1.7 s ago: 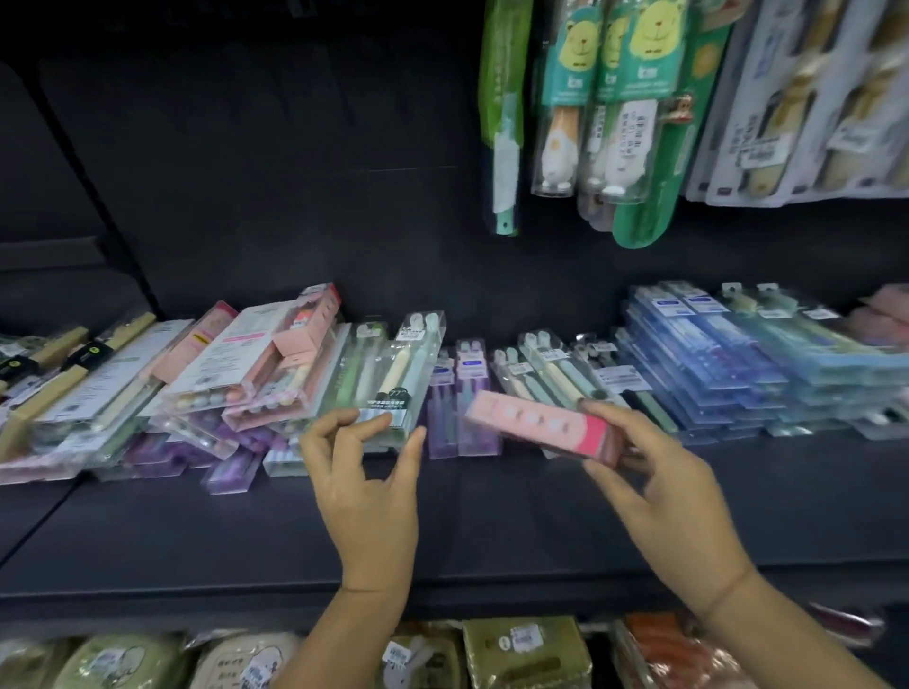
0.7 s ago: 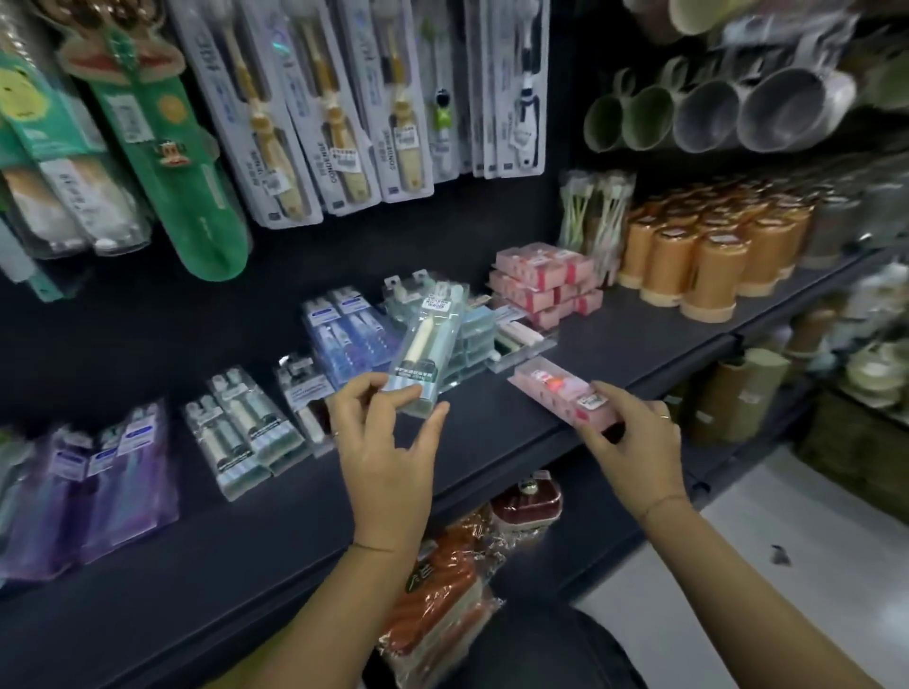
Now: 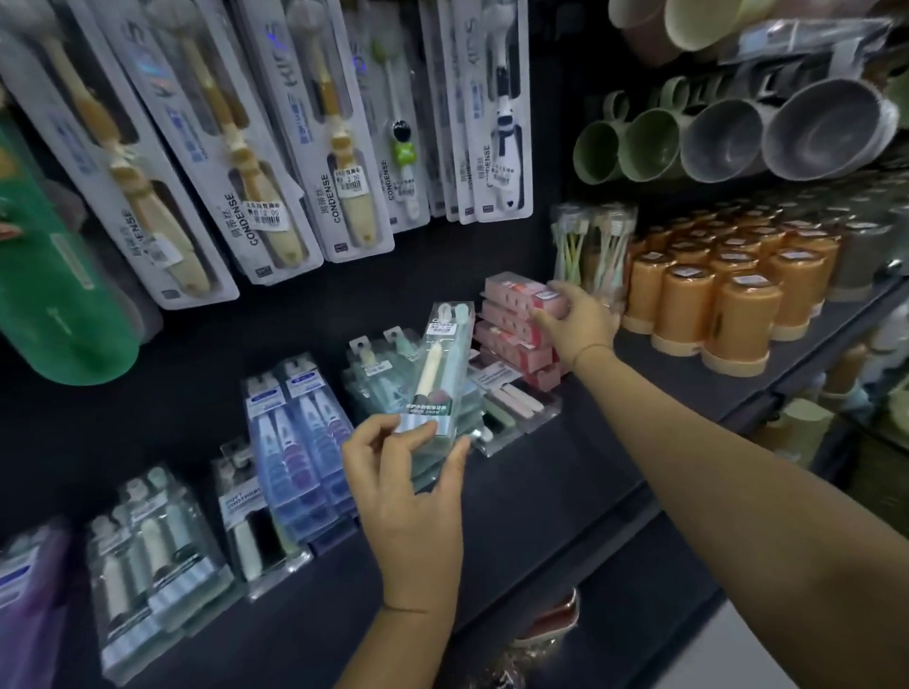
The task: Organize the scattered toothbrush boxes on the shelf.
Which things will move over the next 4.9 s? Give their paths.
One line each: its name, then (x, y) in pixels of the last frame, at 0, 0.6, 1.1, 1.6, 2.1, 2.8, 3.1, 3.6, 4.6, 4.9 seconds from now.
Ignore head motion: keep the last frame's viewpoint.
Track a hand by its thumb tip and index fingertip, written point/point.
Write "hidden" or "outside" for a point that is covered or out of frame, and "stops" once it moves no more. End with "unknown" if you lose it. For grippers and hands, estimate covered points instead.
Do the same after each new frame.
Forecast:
clear pack of cream and blue toothbrushes: (438, 374) (338, 446) (417, 364) (406, 357) (404, 360) (132, 560) (78, 577) (133, 545) (111, 571) (111, 571)
purple toothbrush pack: (26, 604) (26, 604) (26, 604) (26, 604) (26, 604) (26, 604) (26, 604) (26, 604) outside outside
left hand: (459, 445)/(435, 430) (376, 551)/(338, 522) (329, 471)/(305, 409) (317, 460)/(311, 409) (274, 497)/(242, 430) outside/(134, 654) outside outside outside outside
right hand: (531, 308)/(546, 285) (343, 479)/(363, 430) (450, 360)/(445, 362) (416, 393)/(436, 351) (425, 385)/(434, 350) (170, 609)/(188, 549) (118, 634)/(129, 559) (101, 660)/(138, 581) outside outside

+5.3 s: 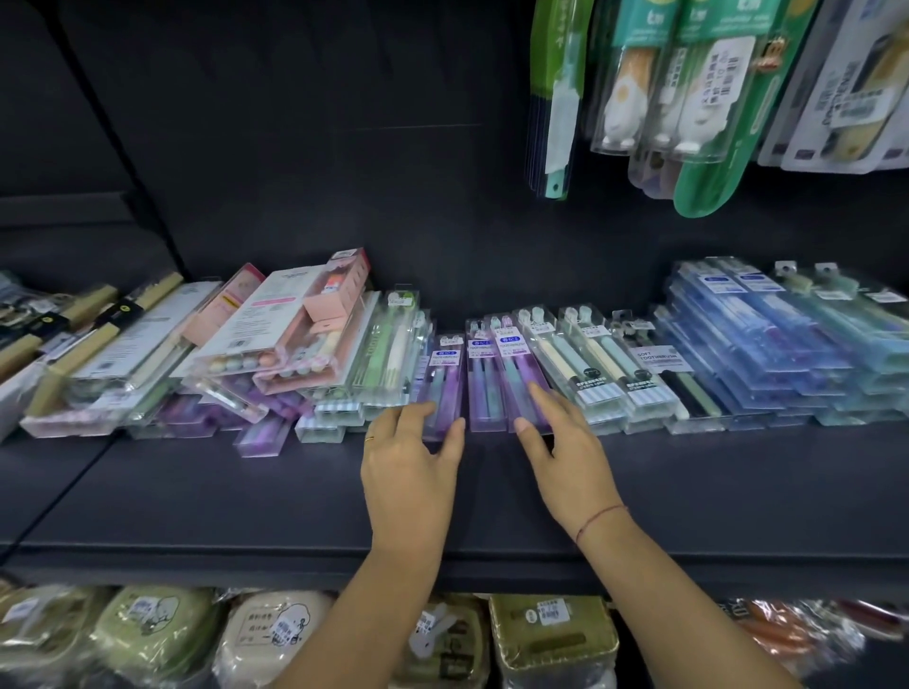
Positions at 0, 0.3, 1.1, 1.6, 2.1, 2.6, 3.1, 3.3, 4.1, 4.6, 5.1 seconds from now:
purple toothbrush pack: (443, 384) (454, 359) (483, 361) stops
clear pack of green and white toothbrushes: (388, 345) (388, 345) (388, 345) (388, 345) (391, 332) (379, 349) (464, 375) (524, 385) (447, 392) (408, 368) (422, 371)
left hand: (454, 428)/(429, 412) (461, 410)/(435, 400) (480, 418)/(475, 368) (366, 367)/(330, 338) (366, 391)/(358, 356) (331, 369)/(323, 346) (359, 389)/(326, 352) (349, 397)/(324, 356) (363, 373)/(346, 341) (367, 379)/(368, 376) (357, 389)/(334, 371)
right hand: (518, 418)/(528, 374) (518, 417)/(530, 373) (531, 409)/(530, 364) (398, 365)/(426, 340) (359, 370)/(375, 368) (371, 382)/(390, 383) (483, 388)/(483, 385) (545, 426)/(550, 397) (452, 428)/(461, 406) (383, 386)/(387, 399) (405, 393)/(401, 395)

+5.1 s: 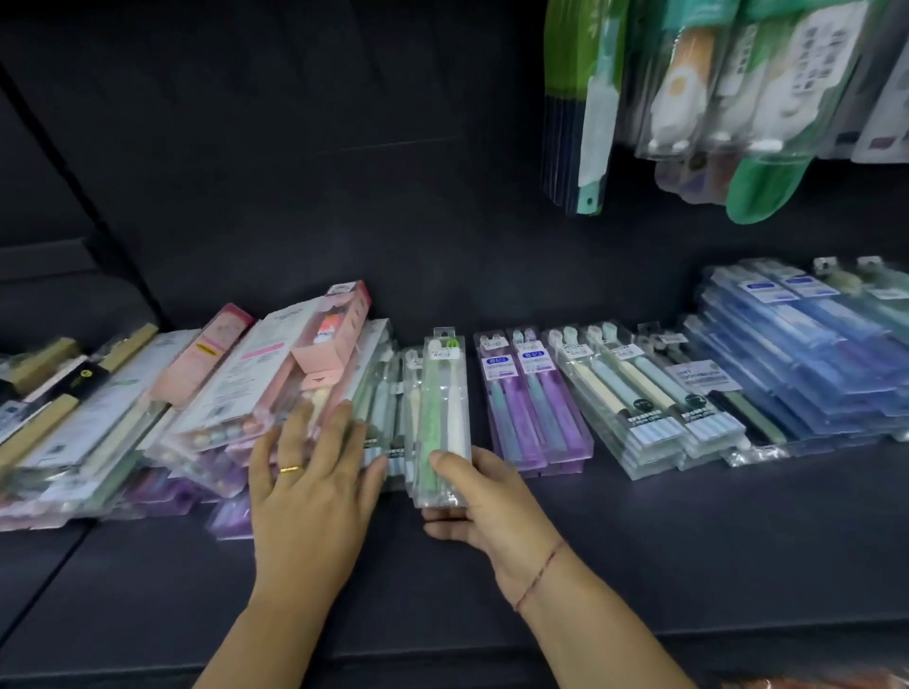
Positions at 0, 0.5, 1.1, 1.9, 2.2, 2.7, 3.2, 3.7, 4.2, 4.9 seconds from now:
clear pack of green and white toothbrushes: (443, 419) (394, 426) (461, 435) (465, 432) (461, 440) (439, 427) (451, 422) (453, 410) stops
pink toothbrush box: (332, 328) (332, 328) (332, 328) (435, 351) (404, 342) (360, 381) (375, 389) (663, 521) outside outside
clear pack of cream and blue toothbrushes: (416, 423) (340, 440) (377, 464) (374, 473) (365, 495) (351, 514) stops
left hand: (370, 448)/(340, 426) (296, 451)/(281, 435) (374, 480)/(362, 448) (430, 375)/(401, 371) (362, 365)/(344, 337) (304, 440)/(278, 405) (329, 459)/(305, 415) (561, 504)/(586, 467) outside outside
right hand: (427, 451)/(422, 451) (377, 460)/(379, 462) (434, 462)/(431, 472) (440, 468)/(436, 476) (443, 471)/(453, 479) (454, 510)/(488, 449) (452, 488)/(461, 423) (740, 541)/(697, 442) outside outside

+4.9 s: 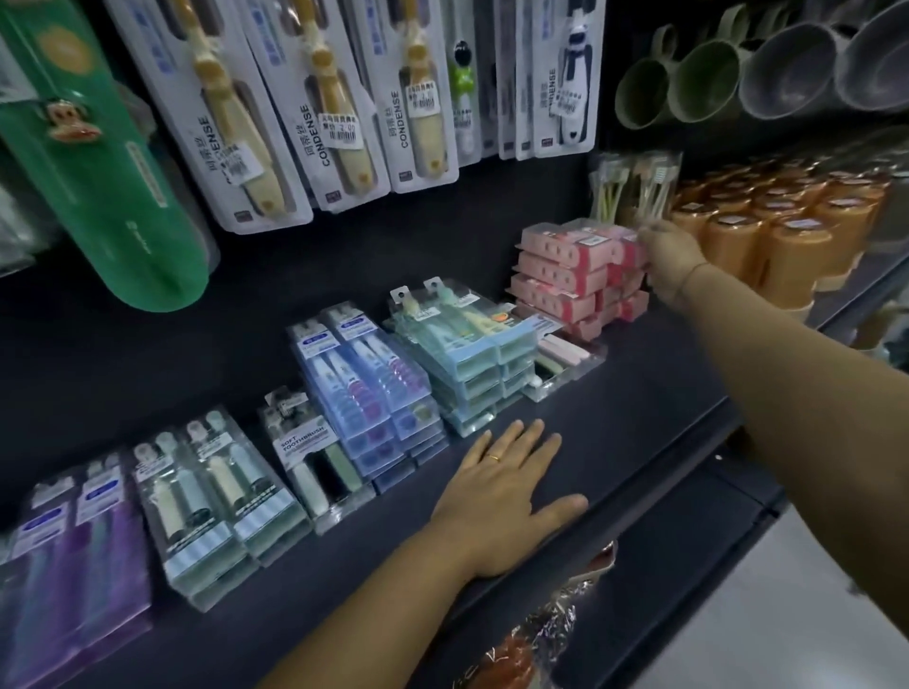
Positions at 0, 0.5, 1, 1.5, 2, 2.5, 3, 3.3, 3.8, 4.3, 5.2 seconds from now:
left hand: (582, 499)/(559, 424) (578, 492)/(558, 426) (79, 662)/(117, 627) outside outside outside outside outside outside outside outside
right hand: (638, 237)/(630, 225) (640, 243)/(650, 221) (165, 547)/(169, 511) outside outside outside outside outside outside outside outside

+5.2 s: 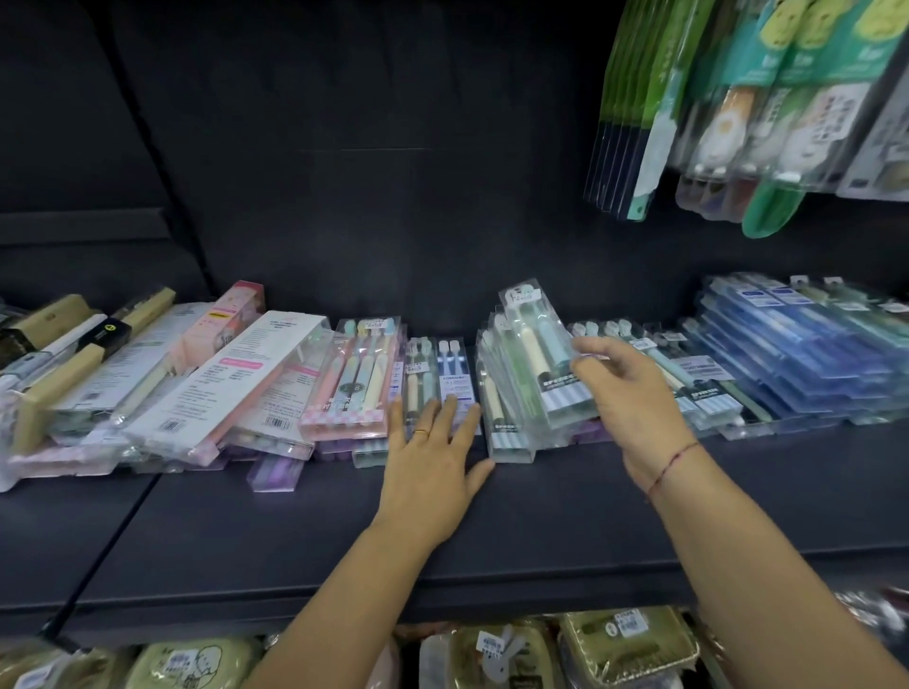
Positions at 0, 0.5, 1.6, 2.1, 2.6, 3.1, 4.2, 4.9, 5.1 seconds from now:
clear pack of cream and blue toothbrushes: (545, 355) (543, 368) (537, 356) (521, 355) (535, 358) (521, 365) (443, 385) (394, 391) (408, 389)
clear pack of cream and blue toothbrushes: (418, 384) (418, 384) (418, 384) (418, 384) (418, 384) (421, 381) (339, 318) (378, 344) (372, 348)
pink multipack of pastel toothbrushes: (355, 378) (355, 378) (355, 378) (355, 378) (355, 378) (373, 369) (335, 327) stops
blue toothbrush pack: (454, 384) (458, 370) (463, 397) (438, 397) stops
left hand: (489, 454)/(467, 411) (443, 462)/(441, 431) (493, 462)/(488, 409) (473, 438)/(446, 381) (444, 444)/(409, 375) (432, 437)/(436, 397) (346, 369)/(324, 345) (380, 379)/(360, 354) (378, 383)/(360, 358)
right hand: (573, 357)/(567, 337) (543, 380)/(548, 358) (525, 391)/(538, 337) (522, 388)/(534, 338) (542, 388)/(557, 343) (533, 403)/(536, 356) (431, 426)/(469, 384) (382, 432)/(408, 378) (402, 430)/(424, 384)

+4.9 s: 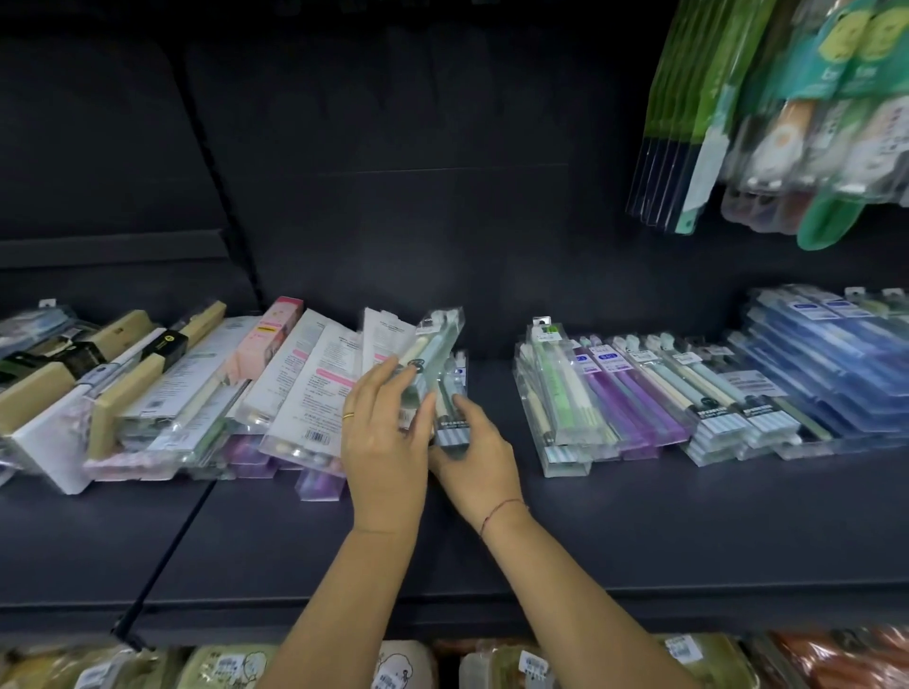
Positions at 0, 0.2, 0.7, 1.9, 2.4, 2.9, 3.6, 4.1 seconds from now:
clear pack of green and white toothbrushes: (567, 386) (567, 386) (567, 386) (556, 380) (555, 379) (556, 371) (543, 372) (541, 372)
clear pack of cream and blue toothbrushes: (449, 405) (459, 403) (506, 408) hidden hidden hidden hidden hidden
clear pack of cream and blue toothbrushes: (428, 358) (419, 361) (430, 363) (515, 400) stops
pink multipack of pastel toothbrushes: (386, 341) (386, 341) (386, 341) (456, 388) (429, 362) (415, 363) (423, 354) (417, 354)
left hand: (427, 392)/(408, 367) (423, 396)/(407, 372) (429, 404)/(413, 380) (495, 449)/(476, 384) (418, 409)/(383, 368) (401, 401)/(377, 402) (394, 411)/(382, 394) (397, 403)/(378, 391)
right hand: (426, 444)/(451, 391) (447, 443)/(466, 397) (499, 456)/(495, 414) (573, 432)/(564, 383) (541, 445)/(558, 387) (538, 433)/(544, 407) (544, 441)/(533, 424) (512, 479)/(521, 438)

